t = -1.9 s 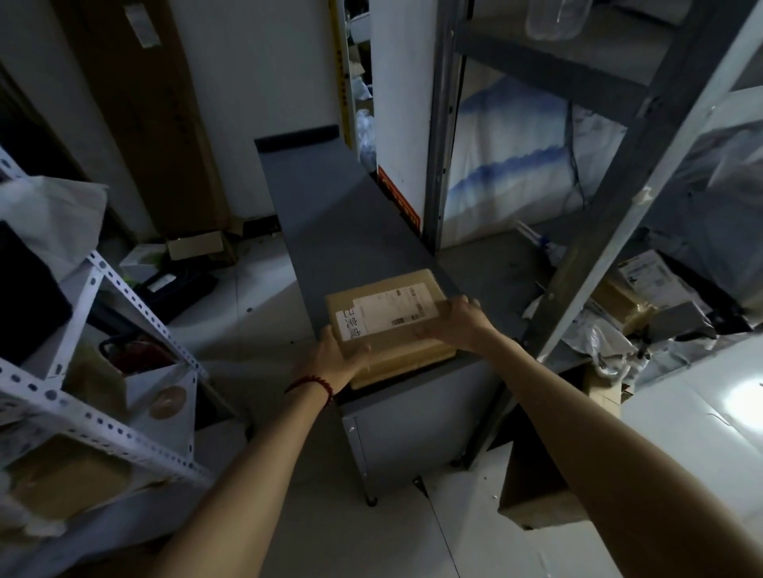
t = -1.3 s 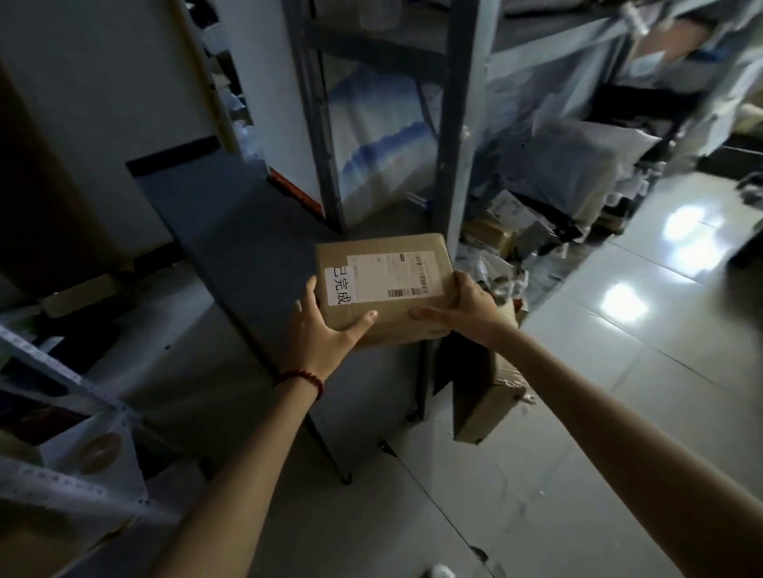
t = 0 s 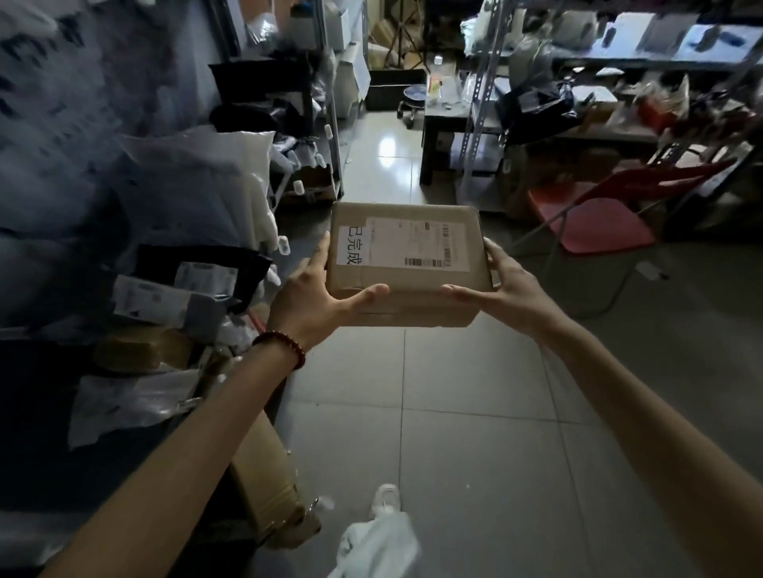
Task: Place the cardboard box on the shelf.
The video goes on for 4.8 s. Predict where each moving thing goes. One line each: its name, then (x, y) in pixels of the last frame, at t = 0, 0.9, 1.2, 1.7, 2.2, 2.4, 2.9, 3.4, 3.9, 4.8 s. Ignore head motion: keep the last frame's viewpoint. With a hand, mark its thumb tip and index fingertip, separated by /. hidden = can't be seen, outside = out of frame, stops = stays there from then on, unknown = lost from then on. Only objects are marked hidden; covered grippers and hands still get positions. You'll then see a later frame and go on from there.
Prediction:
labeled cardboard box: (408, 260) (405, 113) (392, 90) (388, 51) (383, 29) (390, 18) outside outside outside outside
left hand: (390, 286)/(327, 225) (398, 87)/(368, 77) (381, 67)/(361, 59) (379, 23)/(361, 23) (374, 6)/(361, 3) outside outside outside outside outside
right hand: (446, 287)/(467, 231) (424, 99)/(445, 84) (405, 74)/(423, 61) (404, 31)/(414, 29) (398, 9)/(405, 6) outside outside outside outside outside

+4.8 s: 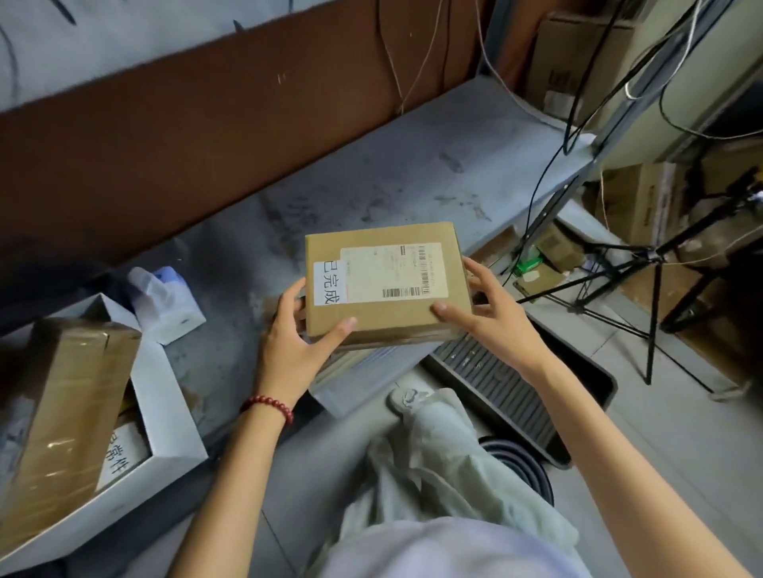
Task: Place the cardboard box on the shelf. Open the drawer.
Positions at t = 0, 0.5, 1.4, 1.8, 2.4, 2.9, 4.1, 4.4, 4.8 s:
labeled cardboard box: (386, 284) (358, 255) stops
translucent ribbed drawer door: (364, 377) (364, 377) (364, 377) (364, 377) (364, 377) (364, 377) (410, 379) (417, 385) (406, 374)
left hand: (354, 323)/(314, 276) (356, 281)/(303, 264) (383, 377)/(357, 367) (362, 398)/(348, 393) (370, 396)/(360, 391) (377, 407)/(362, 408) (386, 445)/(349, 438) (388, 444)/(352, 438) (371, 430)/(339, 424)
right hand: (437, 303)/(459, 252) (412, 247)/(409, 203) (441, 329)/(434, 306) (413, 352)/(404, 340) (402, 367)/(395, 355) (436, 367)/(441, 352) (462, 376)/(469, 343) (470, 377)/(475, 339) (461, 356)/(468, 328)

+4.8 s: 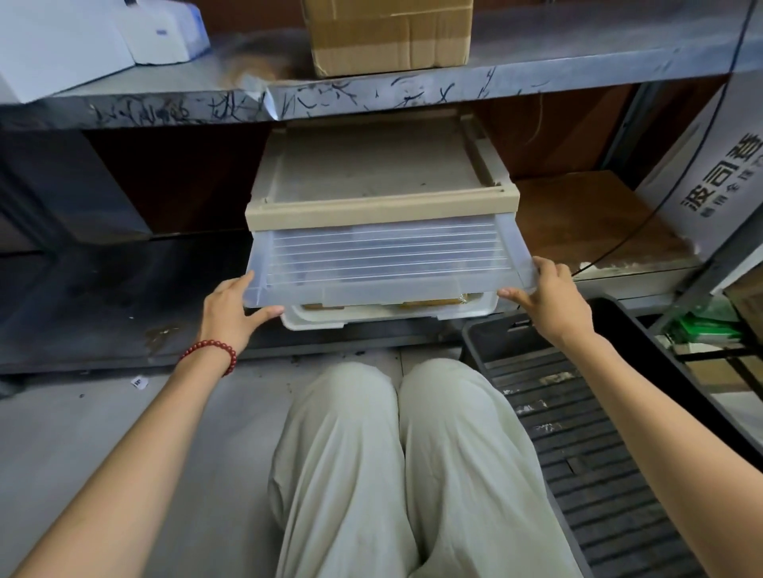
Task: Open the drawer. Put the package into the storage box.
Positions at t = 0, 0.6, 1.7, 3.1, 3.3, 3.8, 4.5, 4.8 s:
translucent ribbed drawer door: (384, 260) (382, 240) (384, 225) stops
left hand: (283, 309)/(247, 273) (284, 248)/(239, 217) (303, 224)/(267, 195) (387, 277)/(369, 241) (392, 278)/(383, 239) (391, 279)/(386, 239) (412, 266)/(395, 254) (405, 263)/(393, 271)
right hand: (496, 287)/(534, 259) (489, 228)/(516, 213) (461, 222)/(488, 199) (427, 278)/(442, 238) (422, 277)/(433, 246) (440, 263)/(443, 259) (426, 269)/(448, 269) (445, 265)/(463, 262)

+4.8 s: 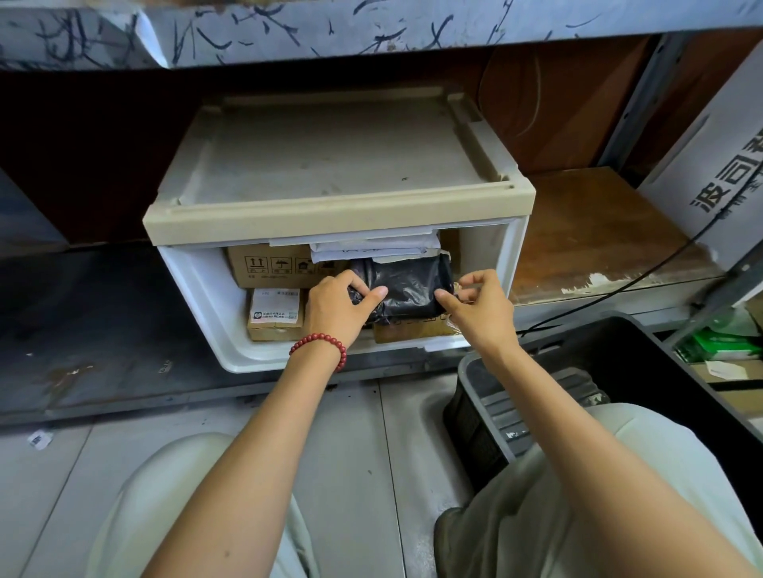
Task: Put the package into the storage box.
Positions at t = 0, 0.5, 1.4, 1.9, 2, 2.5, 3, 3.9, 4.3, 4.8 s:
black plastic package: (402, 287) (406, 294) (407, 319) (395, 331) (397, 332) (411, 340) (420, 327) (602, 425) (535, 430) (512, 427)
left hand: (383, 285)/(367, 296) (409, 300)/(353, 259) (405, 287)/(380, 280) (385, 301)/(364, 282) (386, 304)/(332, 265) (394, 367)/(385, 319) (401, 309)/(377, 288) (585, 403)/(568, 355) (523, 392)/(508, 361) (492, 395)/(475, 363)
right hand: (437, 287)/(460, 282) (436, 328)/(449, 299) (430, 289)/(446, 289) (418, 306)/(430, 288) (417, 301)/(429, 289) (423, 307)/(430, 306) (431, 300)/(443, 283) (619, 424)/(660, 435) (551, 432)/(595, 453) (536, 442)/(542, 435)

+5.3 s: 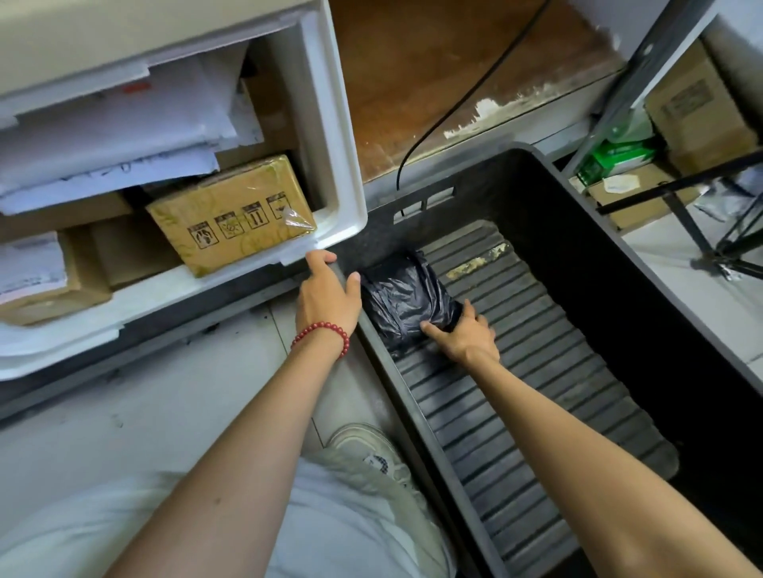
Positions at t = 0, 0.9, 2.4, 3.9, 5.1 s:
black plastic package: (405, 300) (423, 325) stops
white padded mailer: (119, 129) (119, 129) (161, 157) (103, 250) (135, 114)
left hand: (353, 269)/(330, 255) (91, 274)/(37, 218) outside outside outside
right hand: (422, 321)/(467, 302) (218, 244)/(255, 159) (136, 144)/(244, 143) (87, 274)/(112, 233) (175, 87)/outside

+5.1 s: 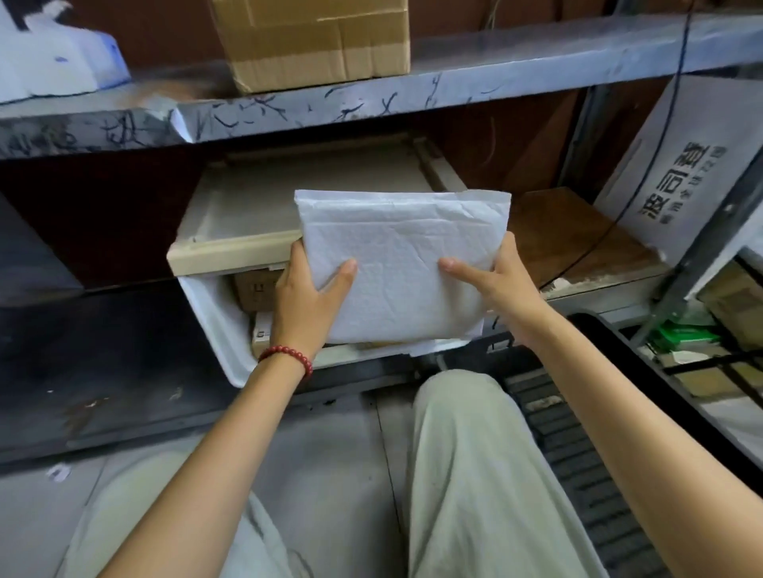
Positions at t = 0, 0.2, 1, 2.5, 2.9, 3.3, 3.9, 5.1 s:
white padded mailer: (403, 265) (505, 284) (602, 395) (571, 417) (546, 395) (540, 389) (547, 382) hidden
left hand: (354, 258)/(327, 242) (462, 255)/(437, 233) (569, 391)/(523, 354) (524, 430)/(518, 387) (526, 438)/(516, 389) (530, 441)/(508, 396) (520, 407)/(507, 370) (333, 335)/(313, 302)
right hand: (441, 261)/(472, 227) (547, 280)/(582, 262) (610, 416)/(623, 410) (589, 444)/(607, 454) (566, 415)/(584, 426) (553, 404)/(580, 419) (524, 420)/(527, 407) (365, 320)/(391, 275)

